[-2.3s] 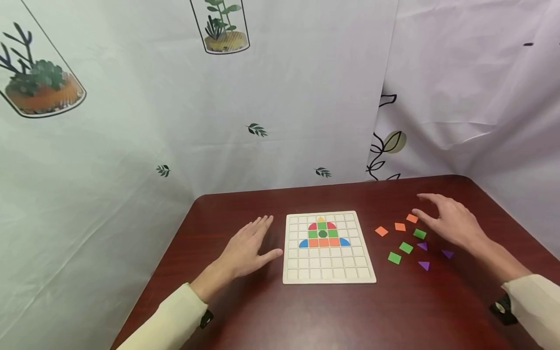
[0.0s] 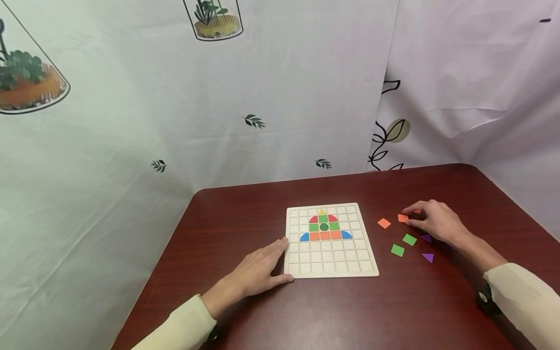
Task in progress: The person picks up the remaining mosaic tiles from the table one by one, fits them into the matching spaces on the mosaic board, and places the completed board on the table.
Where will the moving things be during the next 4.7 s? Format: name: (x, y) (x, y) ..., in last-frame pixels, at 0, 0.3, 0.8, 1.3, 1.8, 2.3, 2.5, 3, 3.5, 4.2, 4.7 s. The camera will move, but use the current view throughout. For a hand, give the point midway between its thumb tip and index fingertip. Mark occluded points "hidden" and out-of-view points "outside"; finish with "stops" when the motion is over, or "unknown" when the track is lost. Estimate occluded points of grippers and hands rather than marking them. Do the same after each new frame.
orange square tile: (403, 218) (403, 218) (401, 220) (386, 217) (366, 214) (355, 216) (351, 218) (346, 225) (341, 234) (339, 242) (338, 244)
right hand: (406, 220) (405, 220) (403, 222) (388, 220) (368, 217) (355, 221) (350, 223) (344, 229) (341, 239) (337, 246) (336, 246)

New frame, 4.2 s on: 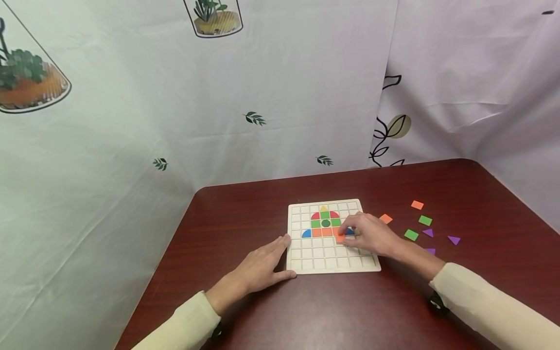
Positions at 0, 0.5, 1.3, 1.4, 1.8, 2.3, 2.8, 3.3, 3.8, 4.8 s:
right hand: (339, 242) (338, 243) (337, 244) (337, 244) (339, 241) (348, 226) (361, 211) (377, 210) (381, 214) (383, 219)

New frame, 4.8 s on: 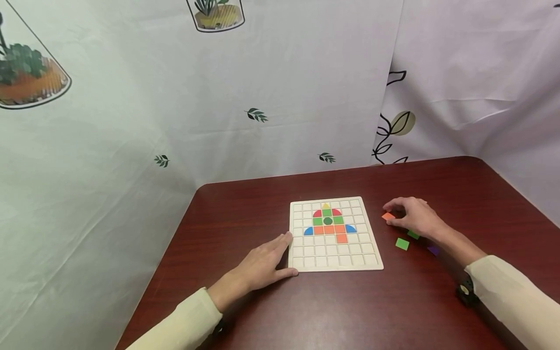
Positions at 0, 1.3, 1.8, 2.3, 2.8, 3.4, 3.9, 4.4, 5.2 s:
orange square tile: (388, 217) (388, 219) (389, 219) (389, 218) (388, 219) (386, 213) (379, 211) (367, 213) (347, 222)
right hand: (386, 217) (387, 221) (387, 221) (387, 221) (387, 221) (383, 216) (375, 214) (362, 217) (342, 226)

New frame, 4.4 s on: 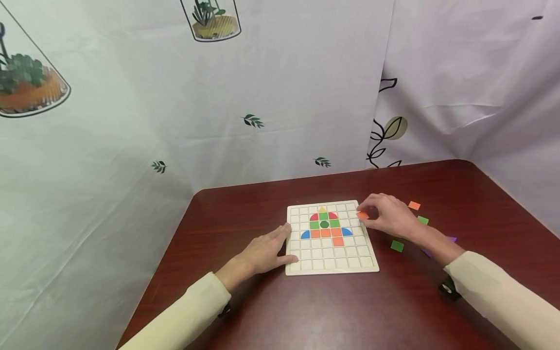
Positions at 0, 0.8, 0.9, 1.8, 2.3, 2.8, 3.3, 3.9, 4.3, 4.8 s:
orange square tile: (362, 215) (343, 225) (341, 226) (331, 237) (329, 240) stops
right hand: (358, 219) (338, 228) (336, 229) (325, 241) (324, 243) (322, 244) (326, 232) (348, 188) (376, 173) (398, 176)

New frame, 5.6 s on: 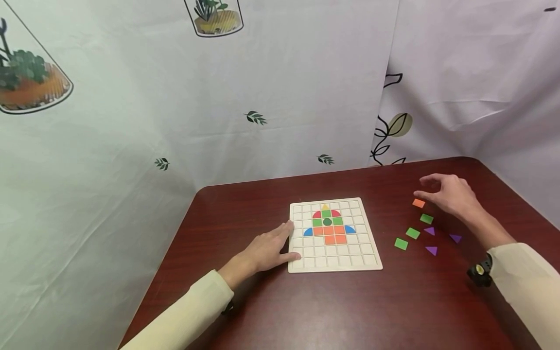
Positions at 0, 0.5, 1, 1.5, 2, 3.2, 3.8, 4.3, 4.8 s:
orange square tile: (418, 203) (418, 203) (418, 203) (418, 203) (418, 203) (415, 193) (409, 185) (396, 180) (381, 179)
right hand: (419, 187) (419, 196) (420, 201) (420, 202) (421, 203) (418, 193) (410, 185) (397, 180) (381, 179)

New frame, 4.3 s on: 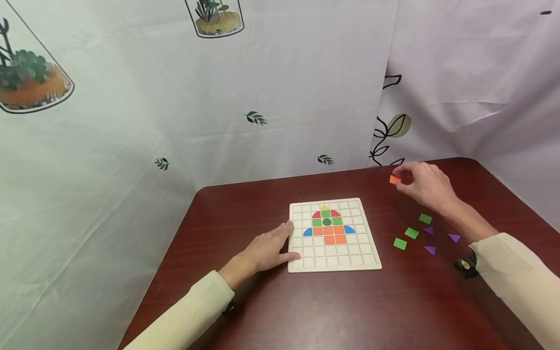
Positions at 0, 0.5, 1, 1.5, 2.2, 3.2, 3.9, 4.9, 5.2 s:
orange square tile: (396, 180) (381, 179) (360, 184) (345, 197) (331, 217) (321, 236) (320, 239) stops
right hand: (396, 180) (380, 179) (358, 186) (343, 200) (329, 220) (317, 238) (317, 241) (314, 242) (313, 237)

